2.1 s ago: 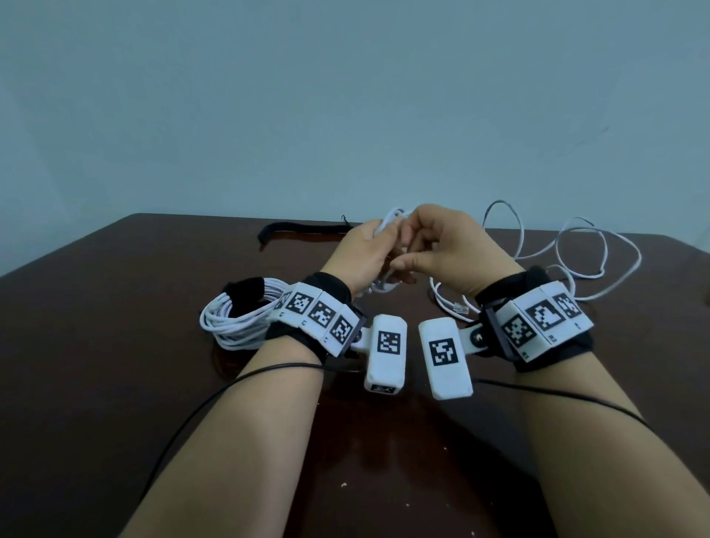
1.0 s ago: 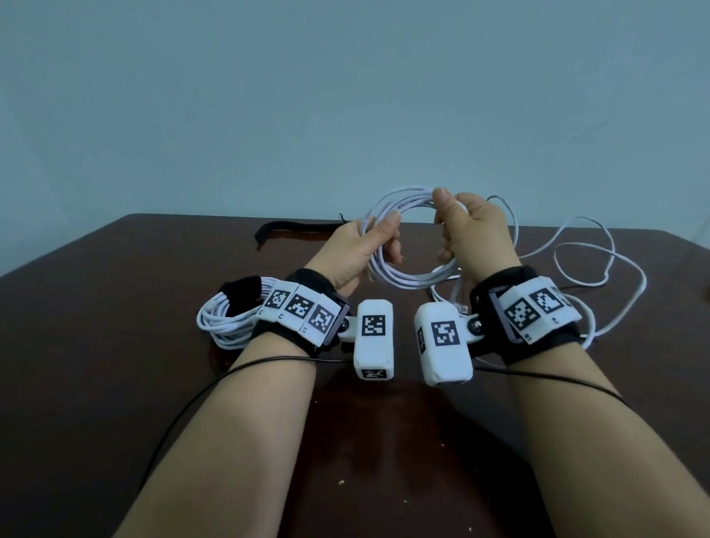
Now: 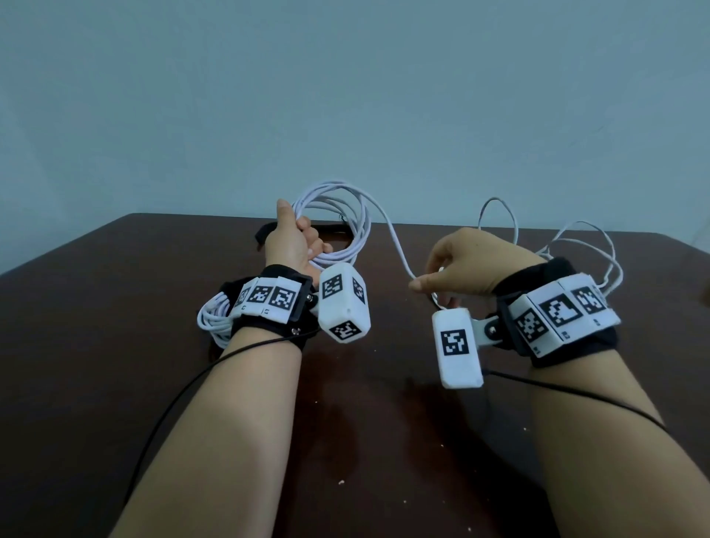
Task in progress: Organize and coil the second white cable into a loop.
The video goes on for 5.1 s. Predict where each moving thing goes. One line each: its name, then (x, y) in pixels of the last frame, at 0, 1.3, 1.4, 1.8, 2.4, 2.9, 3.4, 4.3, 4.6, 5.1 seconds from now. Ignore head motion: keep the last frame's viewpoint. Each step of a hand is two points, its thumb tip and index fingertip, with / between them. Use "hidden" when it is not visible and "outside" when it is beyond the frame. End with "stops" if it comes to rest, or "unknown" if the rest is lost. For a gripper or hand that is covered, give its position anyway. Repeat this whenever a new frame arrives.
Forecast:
long white network cable: (336, 225) (407, 261) (405, 257) (408, 251) (407, 249) (400, 248) (342, 223) (396, 243) (415, 261) (412, 242)
left hand: (282, 199)/(306, 226) (392, 215)/(393, 252) (387, 212)/(393, 244) (379, 200)/(381, 242) (384, 206)/(381, 234) (369, 203)/(372, 231) (299, 200)/(312, 220) (380, 209)/(384, 236) (397, 211)/(407, 246) (389, 193)/(382, 233)
right hand: (407, 281)/(428, 286) (388, 256)/(414, 230) (397, 242)/(422, 224) (434, 206)/(427, 204) (416, 232)/(424, 242) (405, 220)/(417, 220) (466, 259)/(449, 259) (390, 251)/(394, 257) (391, 232)/(421, 229) (406, 224)/(418, 231)

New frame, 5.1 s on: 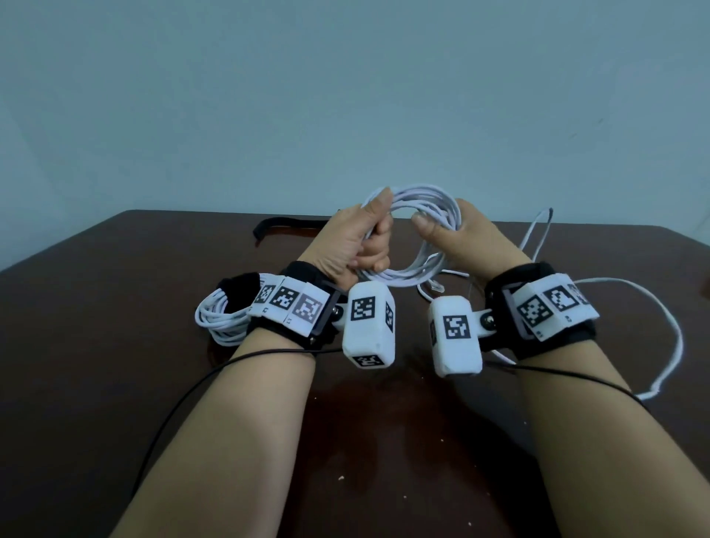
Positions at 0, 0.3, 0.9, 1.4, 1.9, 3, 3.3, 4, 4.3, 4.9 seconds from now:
long white network cable: (410, 236) (407, 229) (409, 232) (384, 220) (327, 205) (382, 215) (381, 232) (393, 242) (371, 237) (373, 238)
left hand: (386, 187)/(380, 228) (393, 197)/(377, 220) (377, 185)/(381, 223) (339, 179)/(347, 212) (284, 180)/(300, 206) (379, 196)/(378, 218) (388, 215)/(388, 233) (413, 226)/(398, 243) (379, 217)/(360, 241) (361, 202)/(349, 228)
right hand: (404, 218)/(416, 226) (415, 206)/(430, 223) (420, 199)/(433, 218) (400, 270)/(415, 238) (422, 282)/(405, 276) (381, 265)/(383, 262) (384, 275)/(393, 246) (414, 222)/(420, 222) (408, 192)/(401, 184) (409, 234)/(427, 181)

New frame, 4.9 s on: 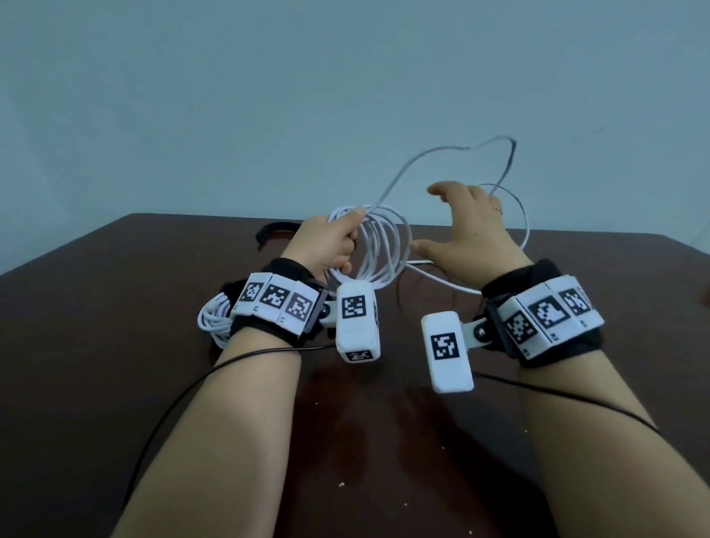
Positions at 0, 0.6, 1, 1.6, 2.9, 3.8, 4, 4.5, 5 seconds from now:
long white network cable: (375, 244) (404, 244) (404, 246) (410, 265) (311, 202) (396, 238) (414, 260) (405, 239) (394, 234)
left hand: (363, 208)/(352, 234) (381, 198)/(376, 232) (387, 200)/(386, 229) (385, 225)/(374, 249) (265, 189)/(280, 219) (400, 217)/(399, 234) (403, 216)/(398, 246) (375, 193)/(374, 225) (366, 192)/(373, 221)
right hand: (410, 241)/(429, 188) (403, 233)/(407, 231) (413, 220)/(421, 232) (496, 201)/(568, 147) (426, 228)/(412, 224) (388, 248)/(417, 224) (395, 231)/(435, 219) (402, 211)/(482, 166) (403, 229)/(415, 202)

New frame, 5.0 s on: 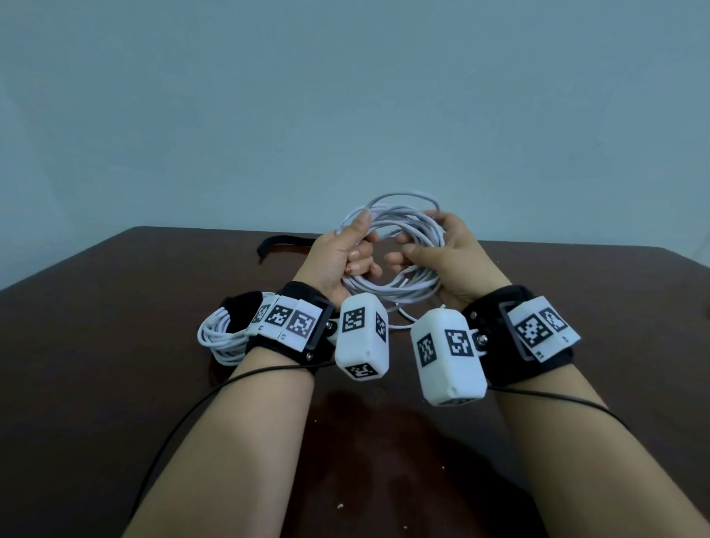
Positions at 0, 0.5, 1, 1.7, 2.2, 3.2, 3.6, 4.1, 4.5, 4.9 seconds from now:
long white network cable: (394, 250) (413, 248) (390, 246) (381, 239) (370, 234) (351, 232) (367, 227) (395, 265) (398, 266) (402, 262)
left hand: (366, 209)/(372, 237) (390, 220)/(398, 247) (350, 208)/(350, 241) (335, 203)/(338, 237) (324, 203)/(329, 234) (312, 200)/(320, 228) (350, 205)/(354, 242) (386, 226)/(378, 267) (378, 213)/(382, 261) (410, 252)/(390, 260)
right hand: (403, 244)/(415, 218) (440, 227)/(442, 224) (444, 195)/(430, 230) (449, 209)/(467, 249) (449, 218)/(438, 237) (405, 256)/(418, 266) (384, 275)/(374, 273) (370, 280)/(406, 255) (393, 245)/(417, 231) (423, 267)/(420, 247)

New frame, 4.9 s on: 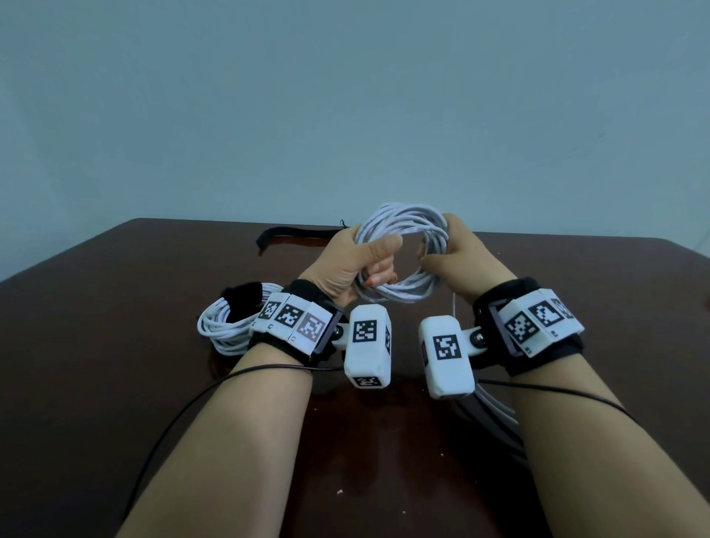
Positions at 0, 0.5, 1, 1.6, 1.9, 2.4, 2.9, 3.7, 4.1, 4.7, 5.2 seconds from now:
long white network cable: (402, 252) (407, 245) (343, 226) (361, 233) (348, 231) (373, 228) (399, 268) (369, 229) (358, 227) (333, 226) (348, 222)
left hand: (409, 241)/(390, 250) (392, 219)/(392, 237) (307, 199)/(315, 221) (343, 200)/(337, 228) (323, 199)/(326, 227) (373, 205)/(381, 233) (402, 229)/(395, 264) (324, 187)/(336, 220) (310, 194)/(326, 222) (300, 193)/(307, 223) (343, 187)/(331, 218)
right hand: (423, 257)/(420, 237) (428, 237)/(424, 214) (434, 241)/(442, 242) (449, 232)/(444, 226) (430, 247)/(409, 236) (403, 273)/(394, 256) (393, 274)/(410, 237) (421, 260)/(425, 253) (436, 253)/(429, 248) (425, 245)/(413, 247) (403, 244)/(402, 254)

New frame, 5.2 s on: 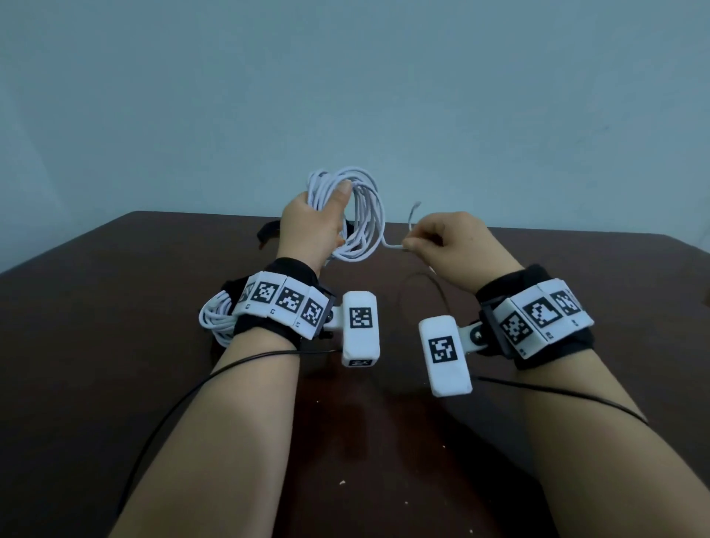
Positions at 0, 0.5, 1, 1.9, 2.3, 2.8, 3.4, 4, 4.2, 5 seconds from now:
long white network cable: (351, 214) (392, 231) (410, 255) (404, 246) (399, 235) (334, 198) (326, 197) (327, 203) (329, 204) (360, 214)
left hand: (345, 180)/(333, 210) (389, 215)/(388, 226) (413, 196)/(406, 237) (404, 222)/(399, 236) (375, 191)/(376, 219) (287, 169)/(299, 193) (280, 173)/(293, 194) (293, 176)/(302, 198) (300, 177)/(307, 199) (350, 184)/(345, 209)
right hand: (406, 237)/(405, 247) (394, 255)/(402, 240) (388, 226)/(428, 207) (413, 217)/(422, 231) (401, 212)/(425, 198) (406, 245)/(409, 253) (438, 211)/(423, 228) (421, 231)/(432, 242) (413, 236)/(422, 245) (390, 261)/(404, 265)

